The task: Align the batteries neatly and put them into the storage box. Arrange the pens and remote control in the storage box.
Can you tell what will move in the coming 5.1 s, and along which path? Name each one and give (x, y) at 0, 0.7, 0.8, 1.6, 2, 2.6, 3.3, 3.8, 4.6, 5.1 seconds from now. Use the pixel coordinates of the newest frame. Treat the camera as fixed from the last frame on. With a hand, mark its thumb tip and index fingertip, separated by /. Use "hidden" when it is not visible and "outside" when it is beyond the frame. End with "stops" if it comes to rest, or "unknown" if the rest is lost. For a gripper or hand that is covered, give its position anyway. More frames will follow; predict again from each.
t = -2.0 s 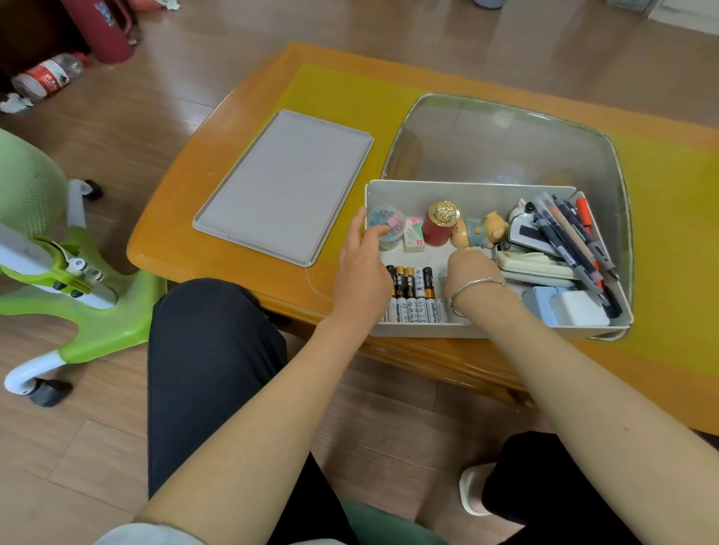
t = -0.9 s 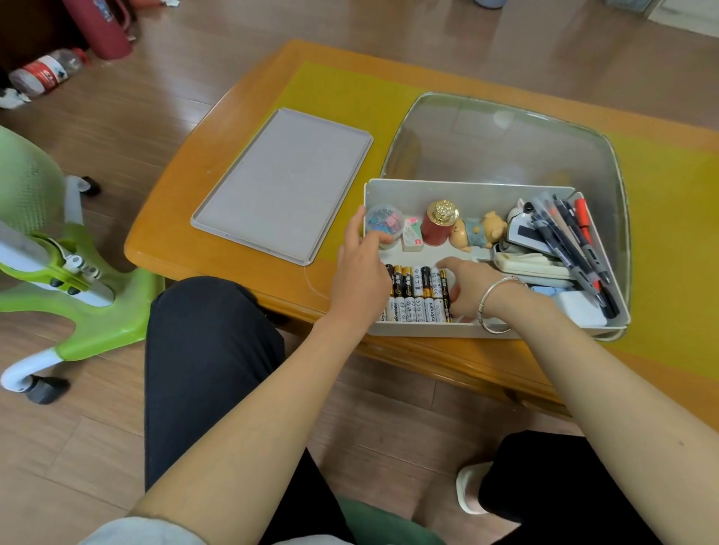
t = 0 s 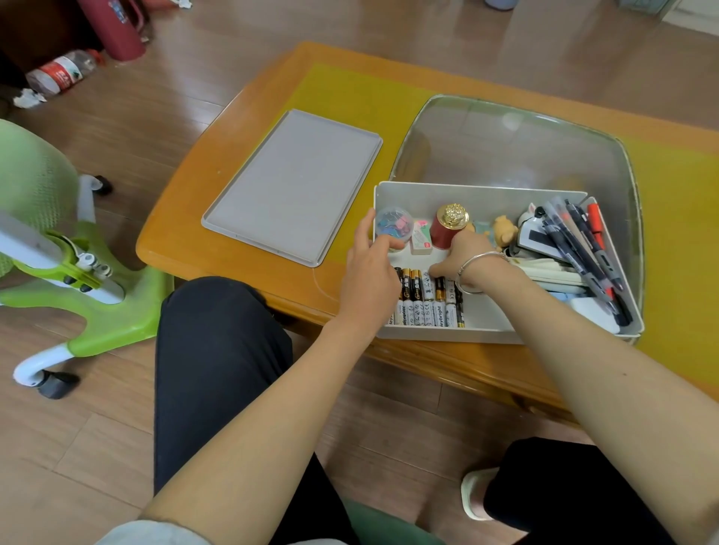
black and gold battery: (451, 291) (450, 287) (447, 287) (445, 285) (445, 285) (445, 285) (445, 282) (450, 278) (435, 277) (434, 283)
left hand: (386, 258)/(400, 244) (386, 257)/(400, 245) (386, 257)/(400, 245) (384, 256)/(400, 245) (387, 257)/(401, 246) (387, 259)/(401, 249) (409, 284)/(426, 275) (404, 288)/(429, 280) (404, 293)/(428, 279) (406, 297)/(440, 277)
right hand: (426, 271)/(451, 265) (444, 269)/(455, 261) (443, 274)/(456, 268) (476, 290)/(468, 266) (487, 302)/(477, 288) (461, 295)/(448, 266) (442, 295)/(444, 268) (439, 297)/(454, 267) (428, 266)/(431, 259) (462, 284)/(453, 270)

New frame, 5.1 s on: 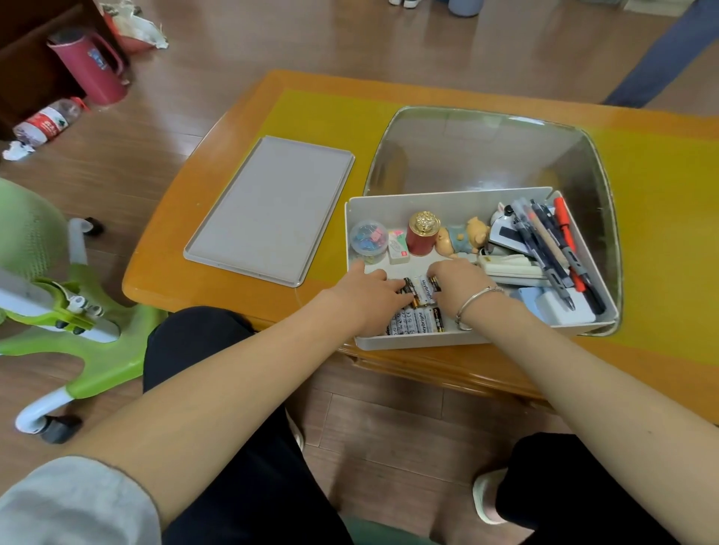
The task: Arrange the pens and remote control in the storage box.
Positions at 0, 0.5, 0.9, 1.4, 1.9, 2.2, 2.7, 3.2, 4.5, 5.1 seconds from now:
grey and black pen: hidden hidden hidden hidden hidden hidden (536, 224) (421, 255) (386, 274) (393, 274)
dark pen with clear cap: hidden hidden hidden hidden hidden hidden (518, 217) (405, 246) (353, 218) (363, 222)
pale pink pen: (546, 236) (546, 236) (546, 236) (546, 236) (546, 236) (536, 226) (530, 221) (455, 237) stops
left hand: (387, 308)/(419, 283) (388, 293)/(417, 265) (390, 292)/(421, 264) (388, 292)/(421, 268) (390, 292)/(413, 268) (396, 278)/(408, 262) (380, 253)/(384, 234) (378, 246)/(382, 242) (314, 221)/(318, 221) (323, 224)/(327, 221)
right hand: (441, 288)/(433, 275) (447, 294)/(430, 274) (446, 298)/(433, 280) (479, 260)/(479, 253) (548, 271)/(564, 261) (561, 269)/(568, 264) (551, 253)/(565, 260) (443, 257)/(444, 256) (424, 269)/(414, 270) (445, 266)/(429, 259)

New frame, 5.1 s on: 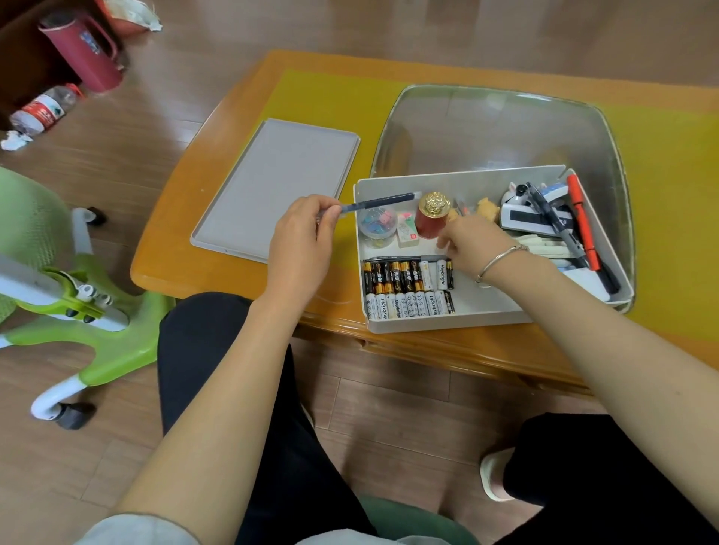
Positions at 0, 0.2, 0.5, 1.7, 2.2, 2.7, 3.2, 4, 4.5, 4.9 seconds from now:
dark pen with clear cap: (373, 203) (377, 204) (381, 206) (355, 191) (362, 190) (356, 195) (366, 196) (404, 228) (405, 244) (405, 246)
black gel pen: (554, 221) (554, 221) (554, 221) (427, 243) (397, 251) (397, 251) (398, 252) (424, 249) stops
left hand: (333, 206)/(337, 203) (337, 207)/(342, 205) (343, 208)/(347, 208) (313, 208)/(322, 201) (317, 205)/(326, 198) (312, 209)/(320, 202) (326, 208)/(333, 200) (376, 224)/(380, 213) (423, 284)/(411, 263) (419, 281)/(397, 246)
right hand: (456, 248)/(439, 242) (468, 272)/(461, 274) (460, 274)/(440, 261) (448, 243)/(448, 243) (424, 248)/(413, 252) (432, 245)/(428, 250) (436, 243)/(420, 245) (425, 232)/(421, 226) (429, 240)/(435, 235) (441, 234)/(431, 238)

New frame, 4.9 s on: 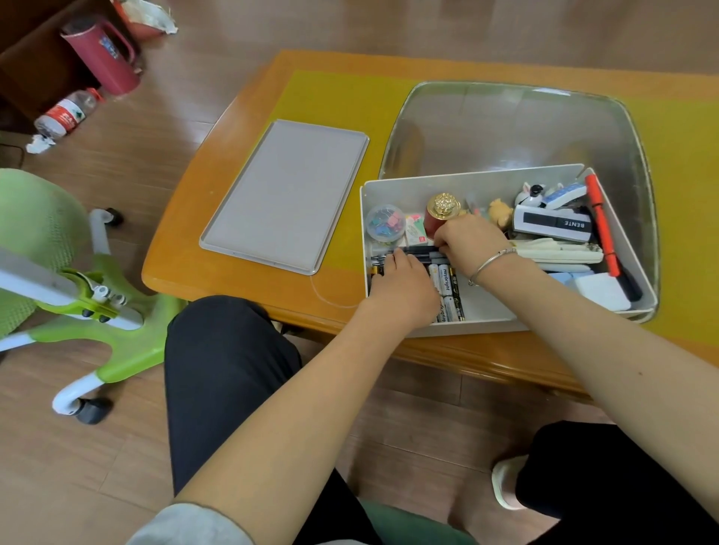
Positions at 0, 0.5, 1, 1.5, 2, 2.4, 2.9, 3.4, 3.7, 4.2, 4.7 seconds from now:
pale pink pen: hidden hidden (481, 223) (479, 217) (438, 224) (418, 248) (417, 250) (434, 248) stops
red pen: (602, 225) (602, 225) (602, 225) (602, 225) (602, 225) (602, 225) (602, 225) (600, 210) (604, 210) (510, 205) (459, 259)
left hand: (427, 285)/(405, 249) (421, 287)/(405, 246) (419, 287)/(413, 245) (418, 292)/(417, 246) (422, 287)/(421, 256) (439, 286)/(415, 258) (441, 283)/(410, 254) (450, 284)/(422, 250) (449, 285)/(422, 251) (447, 286)/(422, 252) (439, 252)/(434, 242)
right hand: (451, 236)/(441, 241) (467, 242)/(445, 241) (488, 210)/(496, 219) (479, 213)/(499, 222) (443, 226)/(456, 231) (434, 239)/(433, 235) (440, 238)/(441, 239) (595, 235)/(625, 225) (605, 245)/(615, 246) (528, 229)/(527, 218) (477, 254)/(472, 252)

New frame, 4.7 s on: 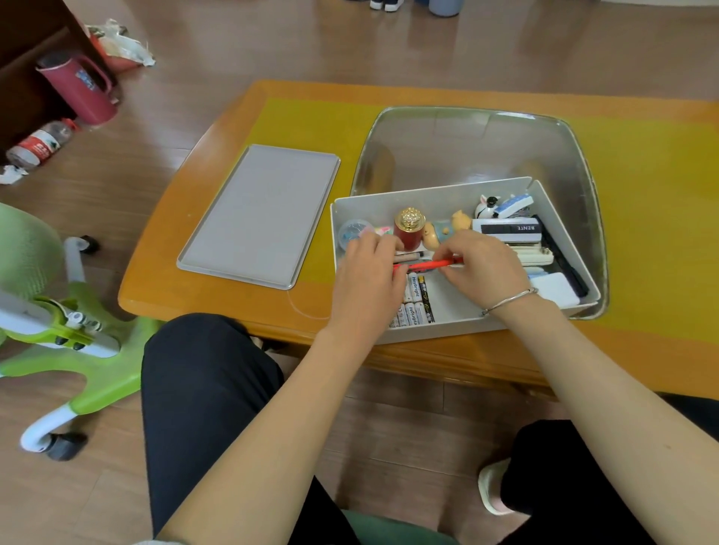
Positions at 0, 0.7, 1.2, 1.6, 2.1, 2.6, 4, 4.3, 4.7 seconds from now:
red pen: (422, 265) (415, 240) (410, 228) (413, 258) stops
black marker pen: (561, 258) (561, 258) (573, 229) (528, 210) (432, 265) (389, 268) (411, 267) stops
left hand: (404, 261)/(400, 252) (386, 248)/(379, 240) (382, 243)/(375, 238) (381, 257)/(375, 248) (367, 250)/(368, 250) (362, 250)/(362, 245) (395, 262)/(390, 239) (463, 241)/(453, 225) (479, 223)/(467, 216)
right hand: (440, 261)/(436, 259) (567, 263)/(578, 237) (556, 252)/(568, 238) (519, 229)/(518, 221) (457, 267)/(448, 260) (400, 264)/(397, 260) (519, 254)/(522, 238) (542, 238)/(529, 216) (517, 241)/(519, 219)

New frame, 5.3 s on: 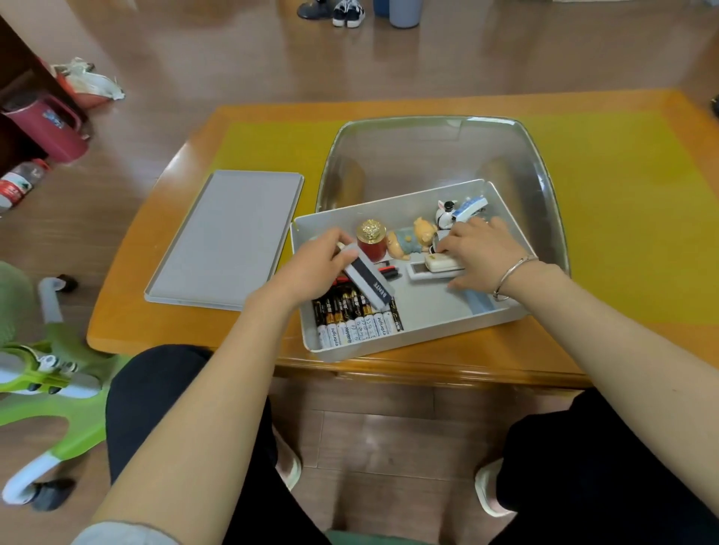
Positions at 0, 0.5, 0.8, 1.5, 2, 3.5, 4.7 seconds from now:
white and navy Bente case: (365, 276) (355, 306) (342, 311) stops
cream remote control: (445, 262) (444, 260) (420, 256) (348, 285) (322, 302) stops
white remote control: (433, 272) (427, 263) (396, 260) (281, 223) (302, 241) (425, 289) (427, 283)
left hand: (355, 247)/(356, 246) (349, 270)/(346, 265) (366, 234)/(371, 243) (260, 221)/(259, 218) (273, 215)/(266, 212) (405, 276)/(411, 275) (407, 310)/(407, 320)
right hand: (445, 285)/(436, 251) (449, 274)/(450, 256) (433, 269)/(426, 253) (335, 279)/(346, 260) (371, 240)/(371, 228) (448, 270)/(438, 268) (415, 297)/(432, 269)

